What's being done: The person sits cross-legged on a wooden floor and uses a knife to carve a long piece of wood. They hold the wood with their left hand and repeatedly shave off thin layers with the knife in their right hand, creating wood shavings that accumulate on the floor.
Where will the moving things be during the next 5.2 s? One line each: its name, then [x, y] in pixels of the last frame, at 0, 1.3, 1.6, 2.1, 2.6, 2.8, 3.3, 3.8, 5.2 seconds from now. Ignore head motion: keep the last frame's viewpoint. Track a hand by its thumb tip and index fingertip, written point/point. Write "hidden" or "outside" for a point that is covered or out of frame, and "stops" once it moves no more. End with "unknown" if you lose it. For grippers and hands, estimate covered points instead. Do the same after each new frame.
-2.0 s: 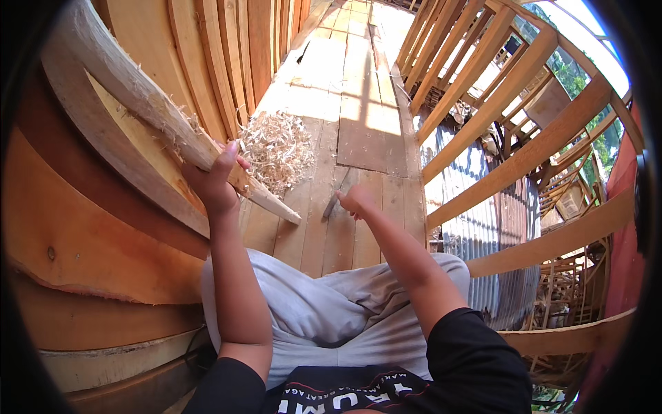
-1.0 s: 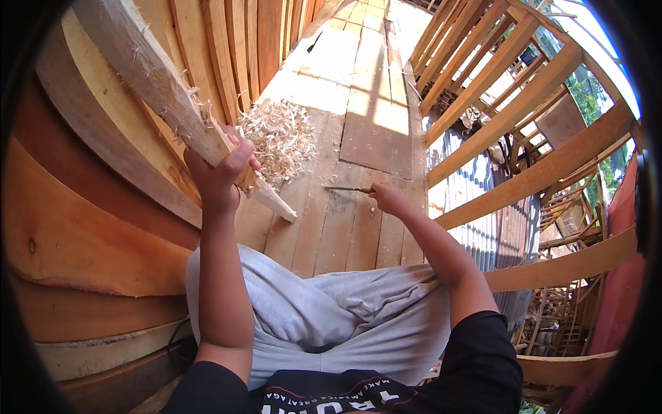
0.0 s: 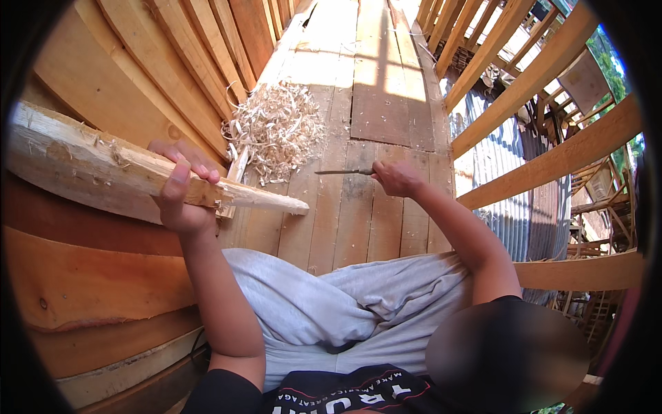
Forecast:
long tapered piece of wood: [134, 176] [133, 174] [134, 175] [132, 174] [132, 171] [133, 170] [140, 163] [139, 162] [168, 198]
carving knife: [352, 172] [373, 179] [384, 143] [388, 168] [415, 198] [413, 152] [423, 123] [360, 139] [341, 160]
left hand: [178, 167]/[177, 157] [170, 164]/[171, 156] [170, 165]/[172, 159] [168, 165]/[170, 160] [167, 164]/[170, 159] [168, 162]/[171, 158] [184, 160]/[180, 153] [187, 162]/[181, 154] [245, 182]/[230, 173]
right hand: [373, 179]/[381, 174] [392, 175]/[398, 170] [402, 159]/[409, 157] [406, 165]/[411, 162] [430, 181]/[432, 180] [432, 157]/[435, 156] [425, 147]/[431, 141] [364, 160]/[369, 140] [338, 185]/[344, 189]

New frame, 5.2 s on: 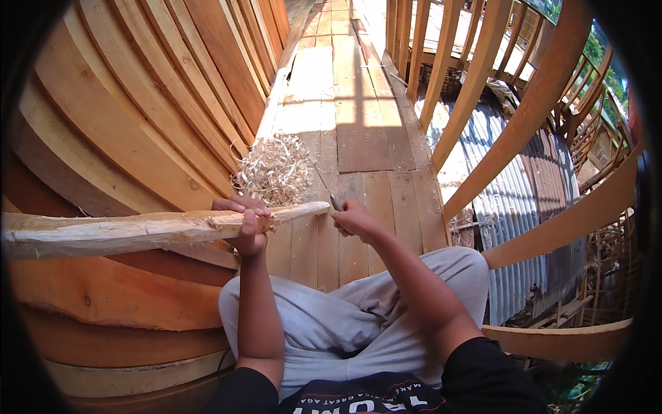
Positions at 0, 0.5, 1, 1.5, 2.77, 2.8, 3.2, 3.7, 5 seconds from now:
long tapered piece of wood: [197, 227] [203, 214] [199, 213] [197, 207] [199, 207] [195, 208] stops
carving knife: [329, 191] [310, 205] [292, 204] [306, 176] [286, 204] [283, 206] [276, 205] [308, 203] [278, 207]
left hand: [250, 211]/[238, 207] [247, 208]/[239, 199] [238, 207]/[232, 198] [241, 199]/[227, 173] [214, 191]/[213, 194] [210, 191]/[210, 195] stops
right hand: [330, 212]/[336, 216] [316, 213]/[319, 227] [309, 207]/[316, 223] [321, 195]/[326, 197] [297, 213]/[302, 229] [297, 215]/[303, 230] [292, 215]/[301, 229] [320, 216]/[325, 226] [295, 213]/[300, 225]

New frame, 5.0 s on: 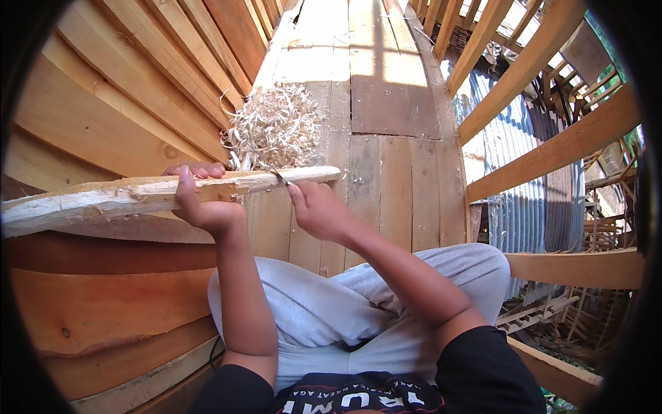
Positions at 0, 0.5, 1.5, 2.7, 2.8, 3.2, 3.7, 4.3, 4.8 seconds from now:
carving knife: [278, 176] [277, 176] [318, 171] [312, 171] [335, 172] [326, 169] [308, 168] [307, 168] [296, 172]
right hand: [299, 185]/[304, 198] [292, 189]/[299, 202] [327, 183]/[331, 199] [320, 177]/[325, 192] [335, 181]/[339, 197] [329, 182]/[331, 196] [315, 181]/[319, 194] [316, 180]/[319, 193] [305, 180]/[311, 195]

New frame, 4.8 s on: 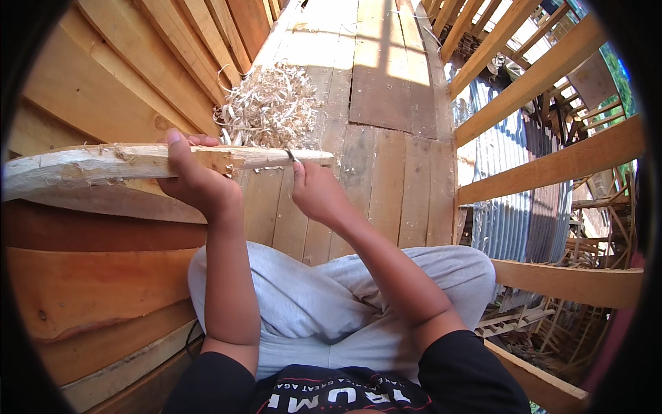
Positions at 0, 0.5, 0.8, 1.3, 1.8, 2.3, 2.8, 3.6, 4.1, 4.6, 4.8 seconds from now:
long tapered piece of wood: [157, 160] [155, 160] [157, 158] [157, 157] [155, 160] [152, 171] [144, 179] [142, 129] [240, 3] outside [252, 4]
carving knife: [290, 154] [300, 150] [301, 154] [290, 153] [310, 157] [314, 147] [292, 140] [295, 143] [334, 121] [341, 138] [317, 104]
left hand: [173, 134]/[187, 146] [173, 133]/[182, 143] [175, 132]/[186, 142] [174, 132]/[184, 140] [180, 159]/[176, 141] [197, 186]/[191, 154] [205, 197]/[202, 136] [253, 135]/[250, 127] [323, 66]/[315, 56] [320, 32]/[319, 34] [312, 39]/[310, 38]
right hand: [299, 164]/[302, 179] [308, 162]/[309, 178] [309, 165]/[312, 182] [306, 162]/[308, 180] [322, 168]/[327, 181] [330, 168]/[331, 186] [314, 162]/[320, 181] [313, 158]/[312, 169] [341, 147]/[334, 164] [344, 159]/[334, 170] [330, 132]/[317, 150]

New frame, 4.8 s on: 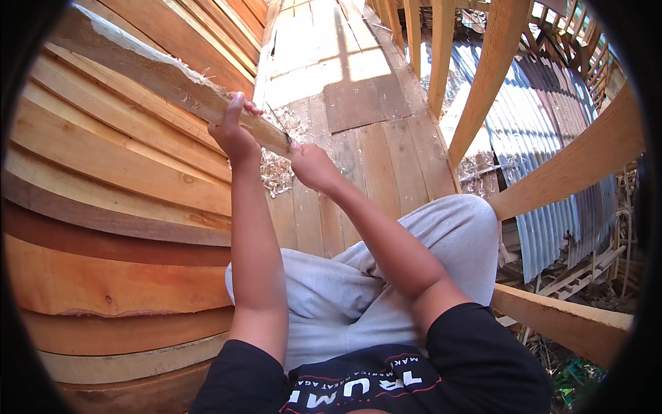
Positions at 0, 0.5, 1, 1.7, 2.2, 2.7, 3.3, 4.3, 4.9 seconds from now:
long tapered piece of wood: [199, 95] [204, 93] [192, 104] [181, 155] [176, 190] stops
carving knife: [283, 130] [295, 130] [313, 153] [285, 161] [283, 163] [299, 144] [285, 160] [290, 160] [293, 165]
left hand: [239, 97]/[240, 96] [242, 92]/[243, 95] [232, 100]/[231, 103] [218, 141]/[219, 140] [198, 171]/[198, 172] stops
right hand: [298, 146]/[299, 163] [303, 149]/[306, 162] [319, 164]/[324, 179] [297, 166]/[305, 180] [297, 179]/[308, 193] [314, 153]/[317, 163] [289, 173]/[312, 193] [297, 171]/[319, 192] [300, 167]/[320, 183]

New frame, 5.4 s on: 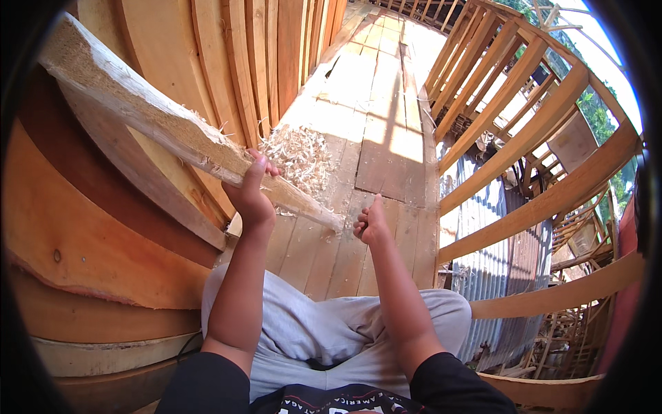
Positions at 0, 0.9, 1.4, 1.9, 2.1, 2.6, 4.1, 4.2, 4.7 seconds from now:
long tapered piece of wood: [215, 153] [222, 147] [230, 161] [232, 168] [223, 166] [227, 166] [236, 176] [238, 177] [230, 170]
carving knife: [374, 194] [331, 207] [319, 201] [337, 213] [333, 215] [326, 206] [345, 224] [347, 230] [337, 213]
left hand: [260, 159]/[255, 156] [264, 156]/[261, 151] [275, 172]/[275, 167] [272, 181]/[274, 173] [262, 178]/[265, 171] [270, 175]/[272, 173] [283, 190]/[284, 181] [282, 188]/[283, 180] [273, 178]/[273, 173]
right hand: [380, 192]/[370, 211] [333, 225]/[331, 240] [332, 222]/[336, 236] [344, 231]/[345, 240] [337, 233]/[340, 242] [334, 226]/[338, 237] [350, 248]/[352, 252] [348, 247]/[352, 251] [342, 230]/[347, 244]

